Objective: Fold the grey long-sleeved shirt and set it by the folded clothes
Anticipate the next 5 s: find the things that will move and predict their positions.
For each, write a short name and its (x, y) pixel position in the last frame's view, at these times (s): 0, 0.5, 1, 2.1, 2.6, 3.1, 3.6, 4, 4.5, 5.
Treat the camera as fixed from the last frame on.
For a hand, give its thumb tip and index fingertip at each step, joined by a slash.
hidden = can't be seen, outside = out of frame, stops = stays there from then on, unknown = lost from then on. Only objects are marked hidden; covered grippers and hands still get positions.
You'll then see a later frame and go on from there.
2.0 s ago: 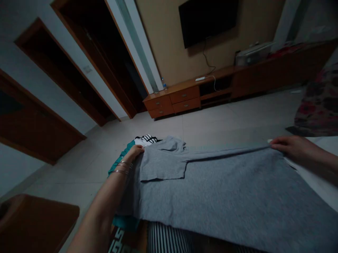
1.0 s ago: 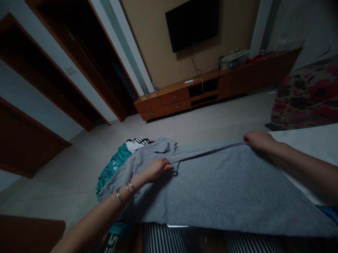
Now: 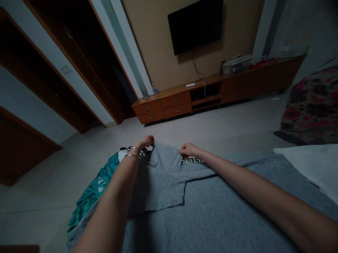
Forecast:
grey shirt: (211, 214) (210, 214) (211, 213) (218, 233) (206, 214) (208, 218) (204, 217) (205, 214) (207, 212) (206, 210)
right hand: (180, 155)/(181, 157) (181, 156)/(181, 157) (185, 156)/(183, 153) (180, 183)/(178, 185) (184, 154)/(182, 155) (181, 156)/(184, 156) (182, 157)/(181, 152) (187, 151)/(187, 148) (296, 154)/(287, 154) (275, 154)/(275, 155)

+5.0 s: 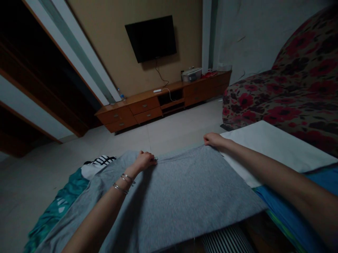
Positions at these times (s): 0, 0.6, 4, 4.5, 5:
grey shirt: (166, 195) (168, 195) outside outside outside

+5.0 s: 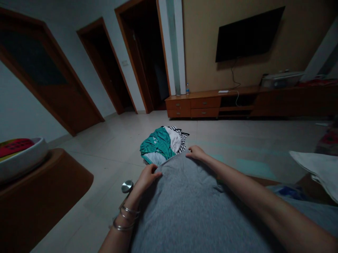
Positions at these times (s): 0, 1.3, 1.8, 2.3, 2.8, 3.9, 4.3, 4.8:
grey shirt: (217, 221) outside outside (243, 252) outside outside outside outside
left hand: (161, 173)/(158, 170) (158, 176)/(159, 173) (155, 175)/(160, 173) (157, 174)/(159, 171) (157, 174)/(160, 171) (155, 179)/(162, 176) (173, 230)/(176, 235) (169, 231)/(174, 235)
right hand: (187, 156)/(189, 152) (166, 238)/(164, 238) (226, 190)/(215, 185) (227, 178)/(223, 177) (222, 194)/(215, 193) (222, 186)/(215, 183) (221, 186)/(215, 186) (221, 186)/(218, 186)

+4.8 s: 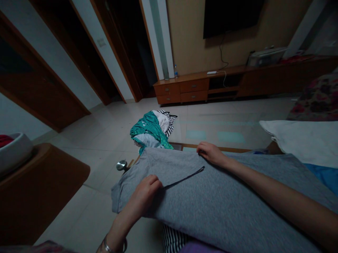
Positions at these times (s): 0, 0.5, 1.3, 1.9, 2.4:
grey shirt: (215, 198) (215, 199) (223, 184) (225, 188) (238, 188)
left hand: (157, 188)/(161, 191) (162, 170)/(171, 164) (204, 150)/(205, 147) (291, 155)/(289, 152) (294, 155)/(293, 151)
right hand: (200, 153)/(197, 154) (194, 148)/(189, 149) outside/(325, 188) outside outside

